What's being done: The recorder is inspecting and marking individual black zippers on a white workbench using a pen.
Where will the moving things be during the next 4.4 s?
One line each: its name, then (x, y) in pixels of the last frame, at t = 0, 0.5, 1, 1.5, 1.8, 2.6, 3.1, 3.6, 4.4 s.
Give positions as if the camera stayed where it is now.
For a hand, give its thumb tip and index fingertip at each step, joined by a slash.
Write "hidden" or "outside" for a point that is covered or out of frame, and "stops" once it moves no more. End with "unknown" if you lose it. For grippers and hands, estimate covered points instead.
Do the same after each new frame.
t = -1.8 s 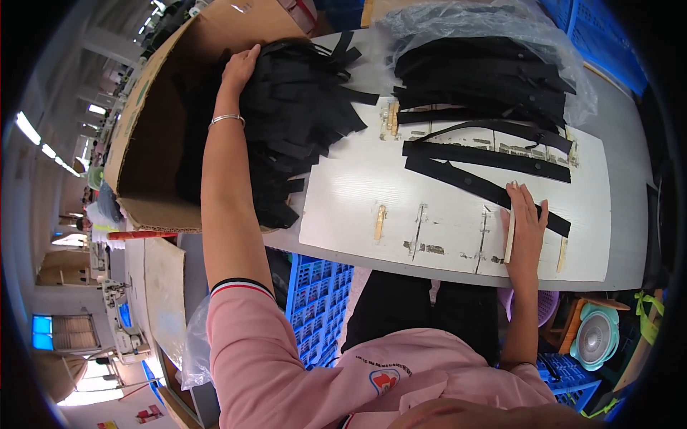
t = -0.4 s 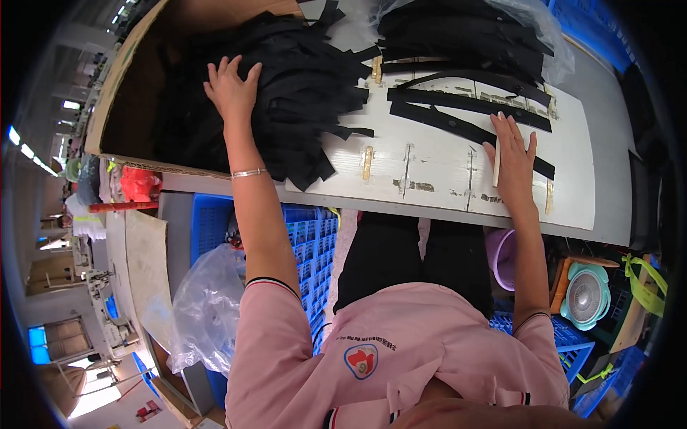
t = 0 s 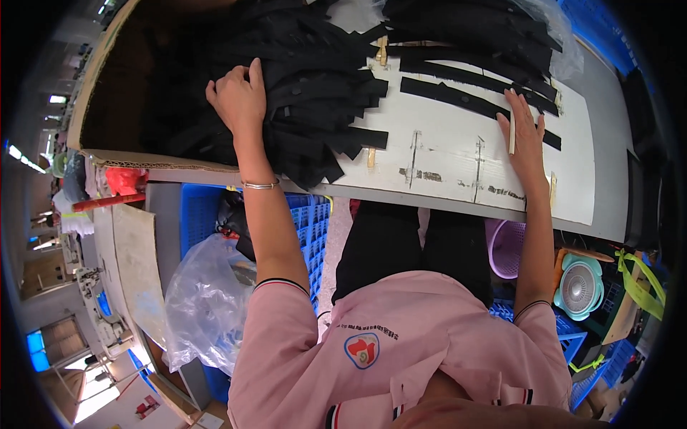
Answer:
white marking pen: (512, 131) (452, 148) (418, 162) (517, 185) (508, 211) (536, 217) (550, 217) (460, 155) (453, 154)
black zipper: (322, 132) (322, 132) (345, 133) (432, 158) (436, 156) (465, 162) stops
left hand: (257, 61)/(247, 73) (260, 58)/(253, 59) (365, 165)/(365, 150) (415, 164)/(418, 147) (447, 182)/(441, 151) (416, 192)/(403, 153) (421, 191)/(403, 152) stops
right hand: (500, 117)/(507, 93) (430, 134)/(427, 117) (409, 151)/(408, 140) (513, 175)/(518, 160) (503, 194)/(511, 182) (534, 198)/(540, 187) (538, 187)/(538, 170) (427, 146)/(424, 149) (420, 151)/(420, 157)

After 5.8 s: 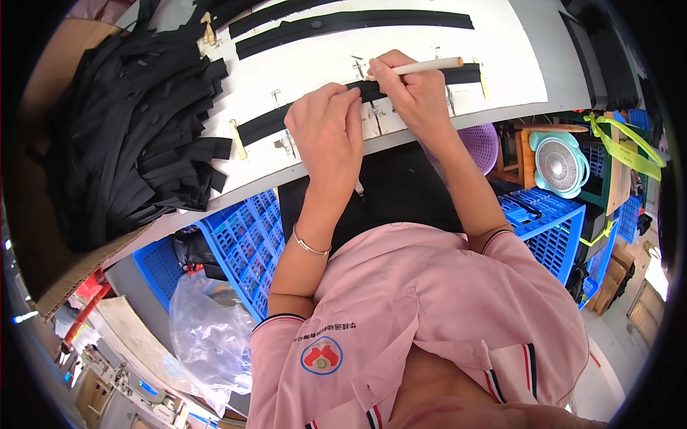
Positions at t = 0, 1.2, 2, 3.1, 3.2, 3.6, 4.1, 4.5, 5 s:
white marking pen: (415, 68) (483, 60) (491, 67) (489, 78) (476, 89) (467, 124) (493, 115) (359, 86) (335, 89)
black zipper: (360, 91) (360, 91) (356, 93) (341, 43) stops
black zipper: hidden hidden hidden (212, 132) (260, 114) (332, 98) (359, 92) stops
left hand: (358, 104)/(354, 95) (429, 87)/(428, 77) (427, 95)/(428, 74) (281, 96)/(281, 87) (339, 98)/(333, 79) (369, 127)/(345, 88) (316, 150)/(276, 120) (319, 149)/(277, 121) unknown
right hand: (373, 65)/(373, 75) (453, 53)/(442, 64) (462, 63)/(455, 77) (459, 53)/(446, 39) (448, 57)/(442, 41) (449, 100)/(454, 74) (477, 85)/(481, 66) (309, 92)/(302, 94) (294, 99)/(296, 100)

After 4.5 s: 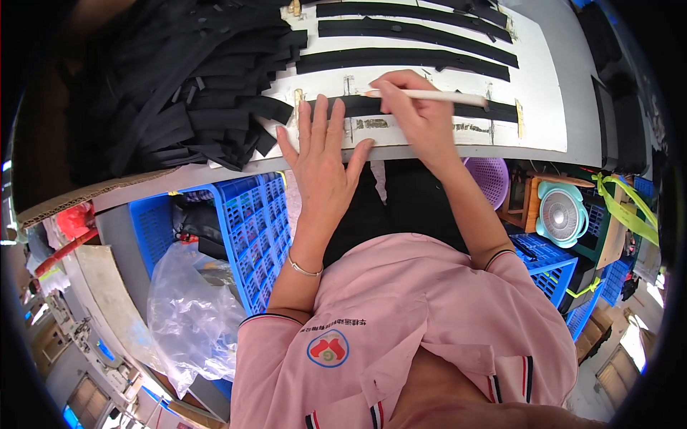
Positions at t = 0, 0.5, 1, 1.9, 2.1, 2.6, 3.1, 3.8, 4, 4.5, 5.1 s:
white marking pen: (426, 95) (401, 92) (398, 94) (472, 92) (472, 93) (466, 92) (528, 103) (520, 104) (514, 101) (528, 110) (527, 110)
black zipper: (413, 105) (413, 105) (413, 105) (413, 105) (413, 105) (413, 105) (413, 105) (413, 105) (413, 105) (415, 88) (403, 33)
right hand: (382, 87)/(372, 87) (362, 89)/(361, 92) (361, 98)/(359, 107) (440, 83)/(436, 92) (441, 81)/(435, 91) (437, 92)/(431, 104) (506, 91)/(495, 99) (501, 93)/(491, 101) (496, 95)/(488, 105) (508, 97)/(497, 107) (507, 96)/(497, 105)

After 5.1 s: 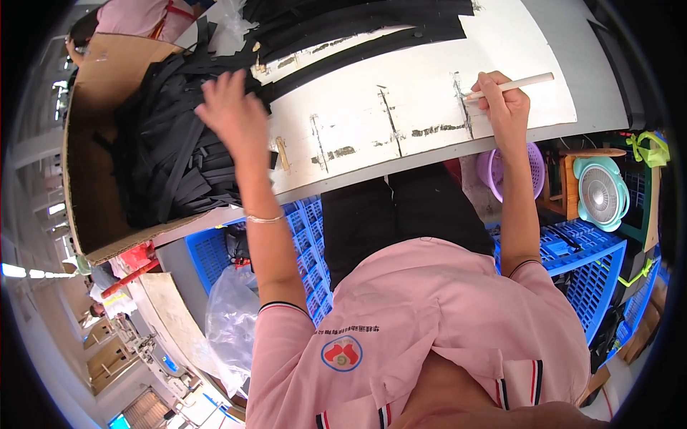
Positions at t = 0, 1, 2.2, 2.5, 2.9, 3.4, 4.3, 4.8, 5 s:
white marking pen: (509, 86) (486, 150) (396, 111) (364, 116) (360, 118) (361, 119) (435, 97) stops
left hand: (248, 96)/(241, 72) (393, 146)/(386, 110) (354, 165)/(326, 139) (352, 164)/(322, 138) (353, 163)/(321, 139) (352, 163)/(320, 139) (348, 168)/(316, 140) (396, 148)/(383, 126) (393, 148)/(382, 126)
right hand: (480, 78)/(474, 91) (475, 122)/(483, 97) (358, 114)/(350, 108) (331, 125)/(333, 125) (326, 127)/(329, 128) (330, 135)/(333, 136) (401, 97)/(400, 103) (405, 101)/(401, 105) (401, 106)/(401, 117)

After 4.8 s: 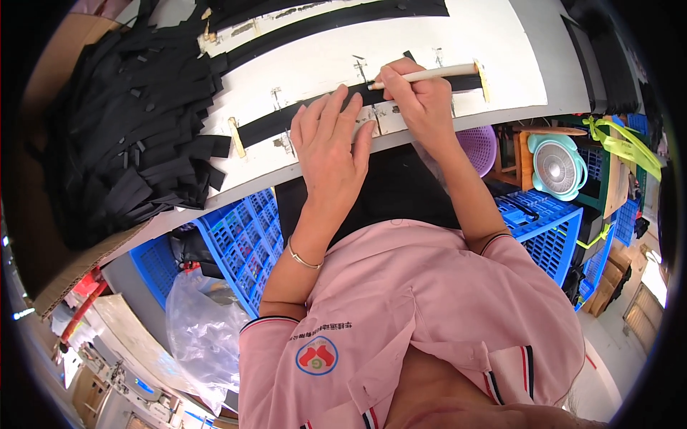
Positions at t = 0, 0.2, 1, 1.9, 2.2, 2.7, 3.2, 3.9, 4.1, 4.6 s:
white marking pen: (423, 75) (418, 75) (462, 137) (494, 77) (481, 72) (483, 74) (500, 78) (498, 75) (496, 73) (472, 124)
black zipper: (359, 94) (359, 94) (359, 94) (359, 94) (359, 94) (359, 94) (354, 97) (341, 48) stops
left hand: (371, 126)/(357, 101) (368, 125)/(356, 101) (358, 127)/(349, 102) (425, 93)/(425, 84) (425, 93)/(424, 84) (426, 93)/(426, 84) (413, 113)/(407, 85) (255, 86)/(259, 58) (187, 106)/(182, 97) (395, 109)/(389, 81)
right hand: (385, 74)/(378, 79) (380, 80)/(377, 91) (444, 103)/(452, 80) (461, 67)/(452, 65) (453, 64)/(443, 70) (454, 69)/(446, 82) (471, 71)/(460, 84) (469, 64)/(458, 72) (464, 64)/(454, 70) (439, 84)/(446, 62)

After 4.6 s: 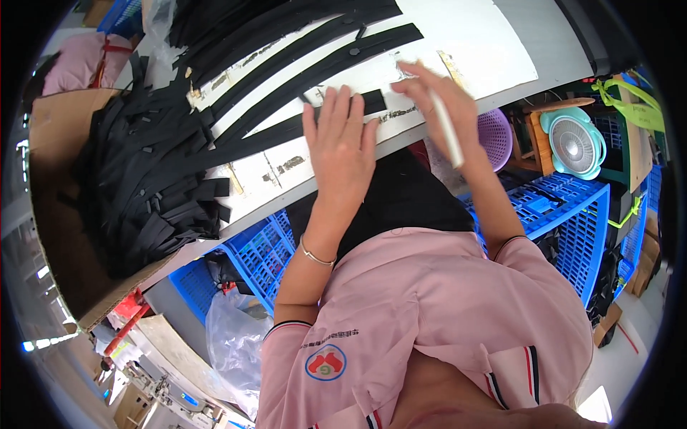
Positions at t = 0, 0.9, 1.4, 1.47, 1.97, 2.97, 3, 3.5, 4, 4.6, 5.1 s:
white marking pen: (444, 123) (468, 116) (413, 119) (373, 121) (308, 126) (385, 77) (385, 78) (381, 82) (374, 85) (462, 55) (451, 59)
black zipper: (274, 135) (346, 115) stops
left hand: (371, 124)/(358, 98) (309, 178)/(268, 156) stops
right hand: (403, 90)/(400, 66) (442, 103)/(448, 70) (372, 104)/(358, 89) (331, 119)/(321, 109) (275, 143)/(279, 140) (347, 85)/(343, 95) (348, 85)/(345, 95) (344, 89)/(341, 98) (342, 102)/(348, 113) (427, 55)/(419, 69) (414, 60)/(411, 72)

